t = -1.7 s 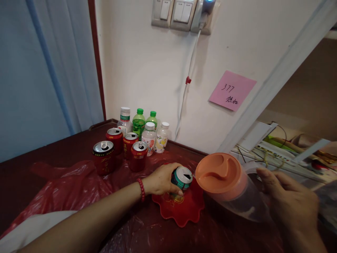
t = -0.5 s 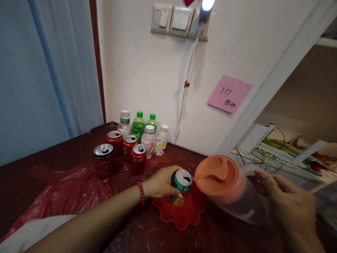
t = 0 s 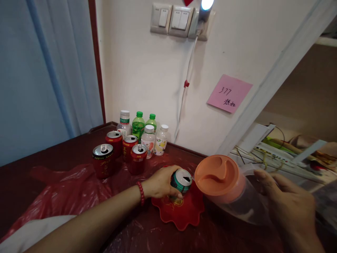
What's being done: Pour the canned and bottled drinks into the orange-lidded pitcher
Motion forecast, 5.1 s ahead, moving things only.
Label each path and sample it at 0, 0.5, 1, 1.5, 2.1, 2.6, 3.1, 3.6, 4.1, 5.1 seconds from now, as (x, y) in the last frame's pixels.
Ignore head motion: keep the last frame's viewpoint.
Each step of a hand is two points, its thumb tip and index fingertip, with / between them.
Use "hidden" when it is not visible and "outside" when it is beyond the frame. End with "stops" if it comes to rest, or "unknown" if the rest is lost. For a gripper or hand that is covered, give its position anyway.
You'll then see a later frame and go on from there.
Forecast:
right hand: (254, 169)/(257, 182) (254, 170)/(254, 179) (253, 170)/(254, 180) (254, 169)/(254, 179) (252, 169)/(254, 180) (252, 169)/(253, 180) (253, 170)/(252, 179) (252, 170)/(252, 179) (252, 170)/(252, 179) (250, 169)/(248, 178)

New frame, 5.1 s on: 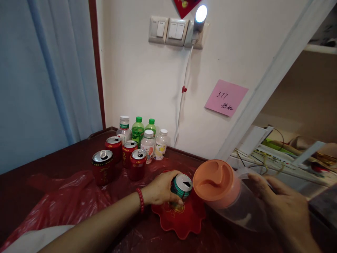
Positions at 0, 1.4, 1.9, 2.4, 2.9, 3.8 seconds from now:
clear pitcher with orange lid: (227, 195) (226, 195) (225, 195) (225, 194) (228, 185) (233, 171)
left hand: (183, 208)/(186, 181) (183, 208)/(186, 181) (183, 208)/(186, 181) (183, 206)/(186, 180) (184, 204)/(187, 181) (187, 201)/(188, 177)

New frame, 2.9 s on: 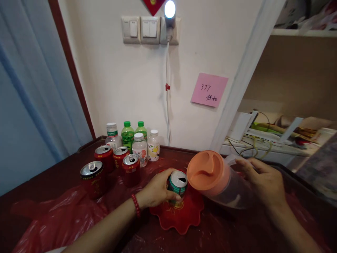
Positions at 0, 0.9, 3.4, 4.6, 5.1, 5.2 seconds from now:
clear pitcher with orange lid: (218, 175) (222, 160) (225, 165) stops
green drink can: (177, 185) (182, 185) (288, 199) hidden hidden hidden
red drink can: (132, 171) (132, 171) (132, 171) (132, 171) (126, 177) (127, 175)
left hand: (182, 201)/(183, 178) (184, 198)/(183, 174) (178, 171)/(173, 154) (79, 120)/(88, 118) (12, 109)/(18, 105) (14, 108)/(21, 106)

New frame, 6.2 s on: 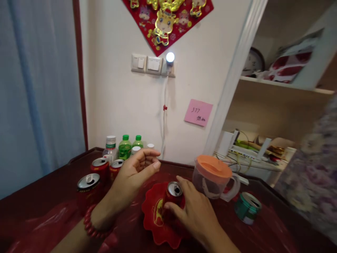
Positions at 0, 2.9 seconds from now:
left hand: (161, 162)/(160, 155) (180, 215)/(176, 183)

